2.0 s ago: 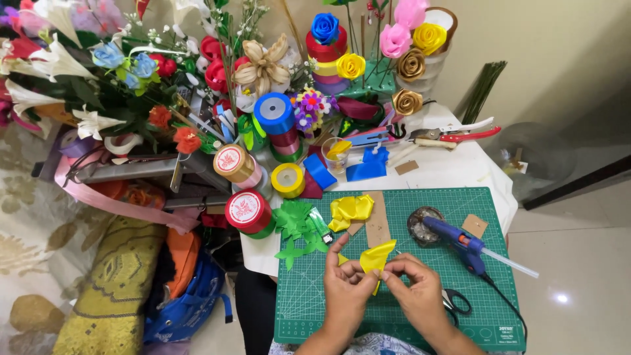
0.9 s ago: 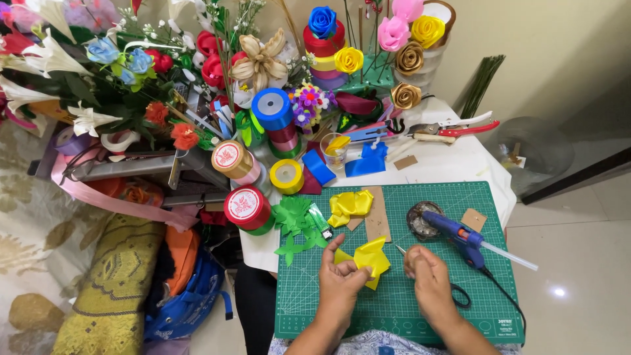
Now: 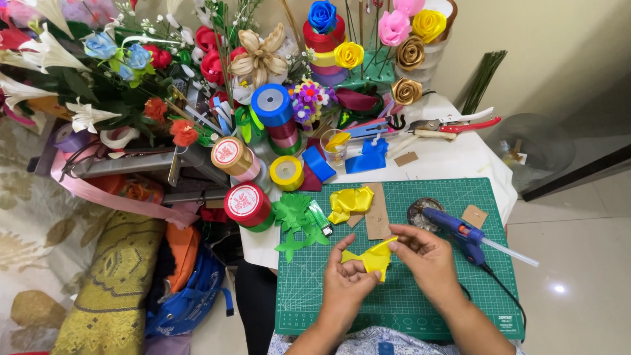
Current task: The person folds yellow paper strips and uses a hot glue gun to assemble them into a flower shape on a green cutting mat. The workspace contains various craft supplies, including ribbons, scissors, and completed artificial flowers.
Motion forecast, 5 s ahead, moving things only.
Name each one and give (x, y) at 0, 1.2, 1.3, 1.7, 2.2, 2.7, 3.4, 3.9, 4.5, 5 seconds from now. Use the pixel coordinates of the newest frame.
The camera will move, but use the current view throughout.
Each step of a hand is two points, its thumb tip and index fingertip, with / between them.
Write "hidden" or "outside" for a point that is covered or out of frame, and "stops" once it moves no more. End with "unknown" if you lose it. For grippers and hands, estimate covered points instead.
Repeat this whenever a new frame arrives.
folded yellow ribbon petal: (378, 254) (371, 260) (371, 260) (368, 267) (366, 268) (370, 265) (372, 269) (370, 267) (374, 257) (362, 227)
left hand: (379, 274)/(355, 237) (372, 263)/(349, 233) (371, 262)/(348, 233) (366, 260)/(346, 235) (363, 257)/(340, 234) (369, 260)/(343, 232) (373, 265)/(343, 233) (369, 264)/(339, 227) (374, 281)/(340, 234) (354, 239)/(349, 228)
right hand: (390, 246)/(389, 227) (386, 270)/(382, 250) (386, 271)/(381, 251) (394, 274)/(377, 262) (397, 267)/(408, 233) (377, 268)/(375, 265) (383, 267)/(377, 272) (383, 265)/(380, 260) (391, 251)/(388, 250) (396, 260)/(391, 256)

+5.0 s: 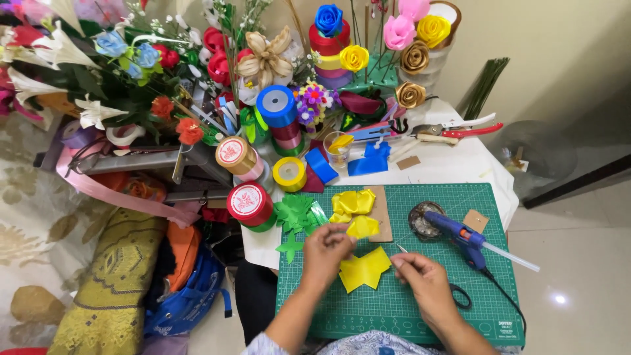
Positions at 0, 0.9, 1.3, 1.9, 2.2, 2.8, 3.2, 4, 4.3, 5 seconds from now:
folded yellow ribbon petal: (363, 228) (353, 203) stops
yellow ribbon strip: (359, 270) (359, 270) (359, 270) (359, 270) (359, 270) (359, 270) (358, 262) (323, 296) (319, 294) (311, 291)
left hand: (354, 240)/(350, 230) (316, 202)/(311, 192) (296, 227)/(311, 234) (400, 281)/(406, 269) (389, 283)/(390, 278) (318, 266)/(328, 249) (336, 256)/(338, 248) (330, 320)/(323, 305) (343, 326)/(326, 294) (332, 325)/(310, 291)
right hand: (396, 262)/(390, 258) (395, 275)/(396, 272) (406, 270)/(399, 278) (426, 272)/(390, 307) (431, 275)/(379, 278) (389, 285)/(380, 268) (380, 266)/(378, 257) (346, 300)/(349, 287) (354, 303)/(347, 292) (367, 304)/(362, 277)

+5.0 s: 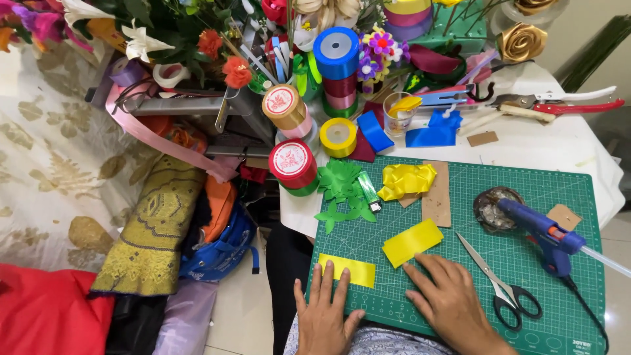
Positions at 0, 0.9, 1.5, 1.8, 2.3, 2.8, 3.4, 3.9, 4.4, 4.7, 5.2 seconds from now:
yellow ribbon strip: (347, 270) (343, 271) (343, 271) (343, 271) (343, 271) (343, 271) (343, 270) (357, 268) (419, 296) (426, 304) (417, 283)
left hand: (364, 308)/(346, 269) (365, 311)/(351, 271) (373, 322)/(354, 271) (374, 328)/(354, 272) (375, 332)/(355, 274) (375, 331)/(355, 273) (354, 296)/(347, 255) (346, 276)/(341, 273) (409, 295)/(415, 303) (432, 300)/(423, 287) (412, 282)/(402, 275)
right hand: (407, 294)/(406, 264) (389, 311)/(383, 283) (379, 305)/(371, 279) (379, 305)/(372, 277) (379, 305)/(371, 277) (380, 305)/(372, 276) (379, 305)/(372, 277) (401, 301)/(403, 296) (438, 289)/(433, 269) (435, 286)/(442, 265) (520, 298)/(512, 295)

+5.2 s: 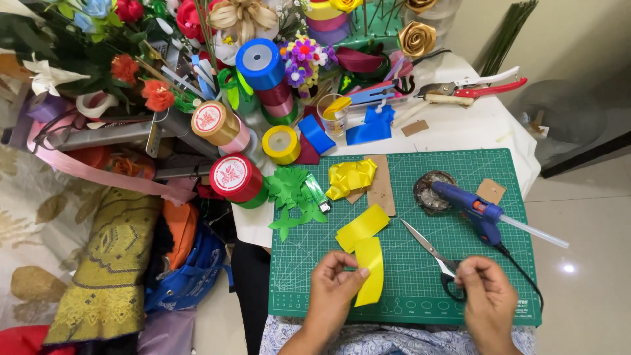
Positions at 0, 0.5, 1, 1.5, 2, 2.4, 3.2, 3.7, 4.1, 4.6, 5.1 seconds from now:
yellow ribbon strip: (369, 271) (369, 275) (364, 273) (368, 276) (369, 277) (370, 277) (345, 241) (344, 242) (343, 241) (345, 243) (365, 262)
blue hot glue gun: (473, 206) (475, 205) (467, 258) (445, 276) (446, 275) (444, 274) (444, 293) (435, 291) (436, 291) (472, 247) (474, 207)
left hand: (367, 271)/(357, 267) (371, 277)/(367, 256) (365, 274)/(357, 246) (369, 278)/(361, 250) (370, 279)/(365, 252) (370, 279)/(366, 254) (351, 255)/(332, 221) (351, 254)/(331, 222) (351, 254)/(331, 222) (351, 257)/(329, 219) (368, 274)/(360, 245)
right hand: (465, 268)/(458, 266) (463, 223)/(477, 212) (465, 278)/(457, 279) (440, 289)/(443, 267) (441, 288)/(443, 269) (440, 288)/(444, 268) (438, 307)/(437, 292) (432, 303)/(433, 294) (432, 302)/(434, 298) (465, 262)/(474, 251) (466, 223)/(482, 204)

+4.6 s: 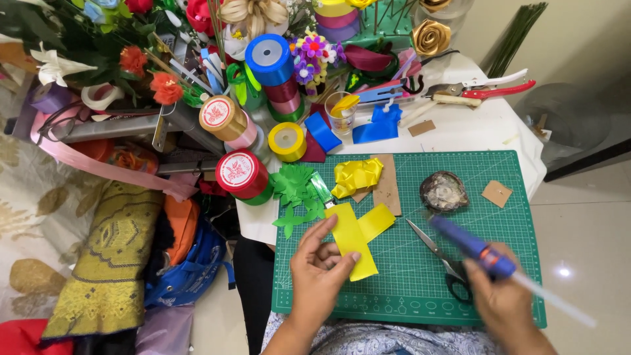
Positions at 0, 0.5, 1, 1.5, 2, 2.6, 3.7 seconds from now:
yellow ribbon strip: (351, 242) (370, 260) (392, 293) (396, 267) (388, 264) (384, 257) (382, 259)
blue hot glue gun: (476, 248) (479, 208) stops
left hand: (356, 255)/(334, 217) (372, 273)/(364, 244) (385, 305)/(394, 277) (378, 264)/(401, 269) (386, 266)/(393, 268) (383, 263)/(393, 259) (383, 265)/(393, 260)
right hand: (468, 263)/(477, 252) (471, 224)/(486, 206) (427, 280)/(422, 255) (416, 285)/(418, 276) (407, 289)/(406, 280) (404, 271)/(409, 271) (403, 267)/(408, 272)

